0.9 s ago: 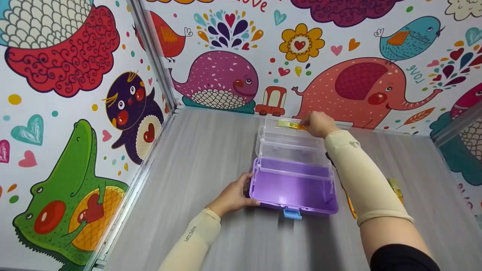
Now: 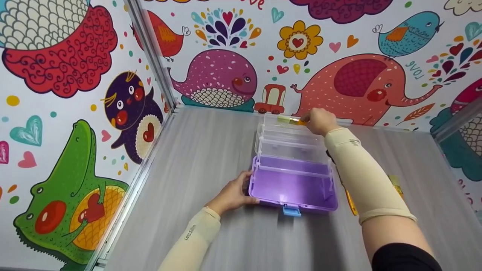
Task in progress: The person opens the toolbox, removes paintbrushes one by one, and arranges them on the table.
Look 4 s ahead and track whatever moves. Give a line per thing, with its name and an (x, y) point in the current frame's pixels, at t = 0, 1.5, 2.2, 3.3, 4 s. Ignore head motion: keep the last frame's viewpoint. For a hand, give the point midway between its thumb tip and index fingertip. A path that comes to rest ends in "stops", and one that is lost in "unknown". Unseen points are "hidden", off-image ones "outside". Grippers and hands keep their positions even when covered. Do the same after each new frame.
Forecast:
paintbrush with orange-yellow handle: (298, 122) (375, 171) (409, 193) (417, 203) (413, 202)
right hand: (304, 126) (377, 179) (407, 199) (417, 212) (414, 211)

